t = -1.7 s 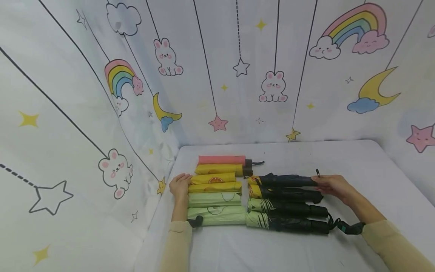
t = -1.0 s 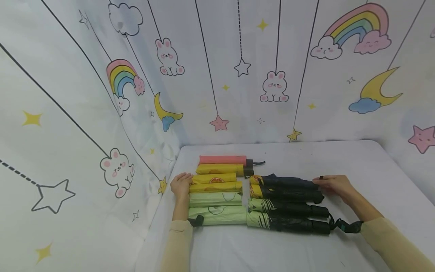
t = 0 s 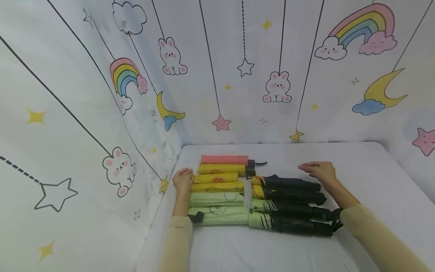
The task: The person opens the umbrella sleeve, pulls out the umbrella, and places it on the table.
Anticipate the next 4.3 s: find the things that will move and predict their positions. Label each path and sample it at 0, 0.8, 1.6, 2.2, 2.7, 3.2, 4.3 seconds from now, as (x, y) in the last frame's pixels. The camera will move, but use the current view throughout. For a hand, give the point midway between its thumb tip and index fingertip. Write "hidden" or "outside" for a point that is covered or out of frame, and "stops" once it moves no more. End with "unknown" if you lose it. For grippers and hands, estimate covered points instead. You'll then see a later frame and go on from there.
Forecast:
right hand: (304, 166) (272, 165) (258, 169) (255, 170) (254, 173) (251, 167) (251, 166)

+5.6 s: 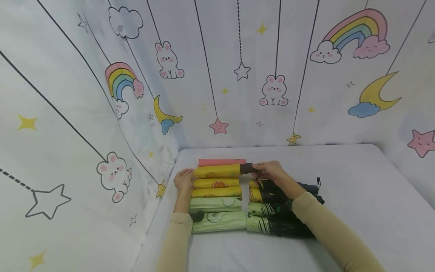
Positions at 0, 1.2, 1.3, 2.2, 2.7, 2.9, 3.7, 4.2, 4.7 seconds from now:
black and yellow folded umbrella: (247, 168) (251, 169) (252, 169) (256, 170) (258, 170) (259, 170) (262, 170) stops
right hand: (256, 166) (264, 166) (264, 166) (271, 166) (275, 166) (276, 166) (283, 165) (286, 166) (290, 167)

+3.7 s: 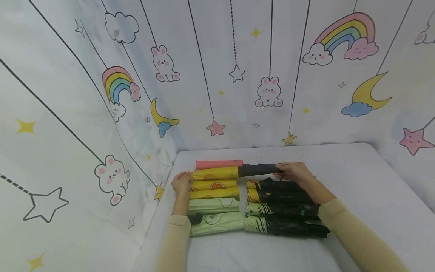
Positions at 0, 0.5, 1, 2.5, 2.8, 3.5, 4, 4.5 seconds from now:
black and yellow folded umbrella: (259, 170) (262, 171) (262, 171) (271, 175) (277, 175) (279, 176) (279, 177) (264, 173)
right hand: (279, 165) (282, 166) (286, 167) (301, 168) (304, 169) (305, 172) stops

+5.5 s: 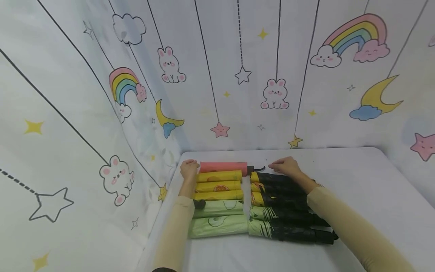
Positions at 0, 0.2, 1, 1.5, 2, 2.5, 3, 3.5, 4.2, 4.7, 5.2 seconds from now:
right hand: (273, 166) (268, 166) (254, 171) (255, 170) (251, 163) (251, 159) (254, 158) (254, 158) (259, 157) (262, 157) (265, 157)

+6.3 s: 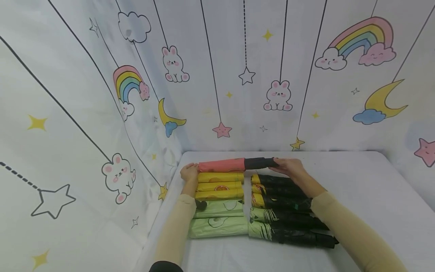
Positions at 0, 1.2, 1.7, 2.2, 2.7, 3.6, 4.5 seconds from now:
black and pink folded umbrella: (261, 162) (265, 163) (268, 163) (270, 163) (272, 164) (277, 167) (281, 171)
right hand: (277, 160) (285, 160) (289, 161) (294, 162) (298, 162) (307, 166) (313, 169)

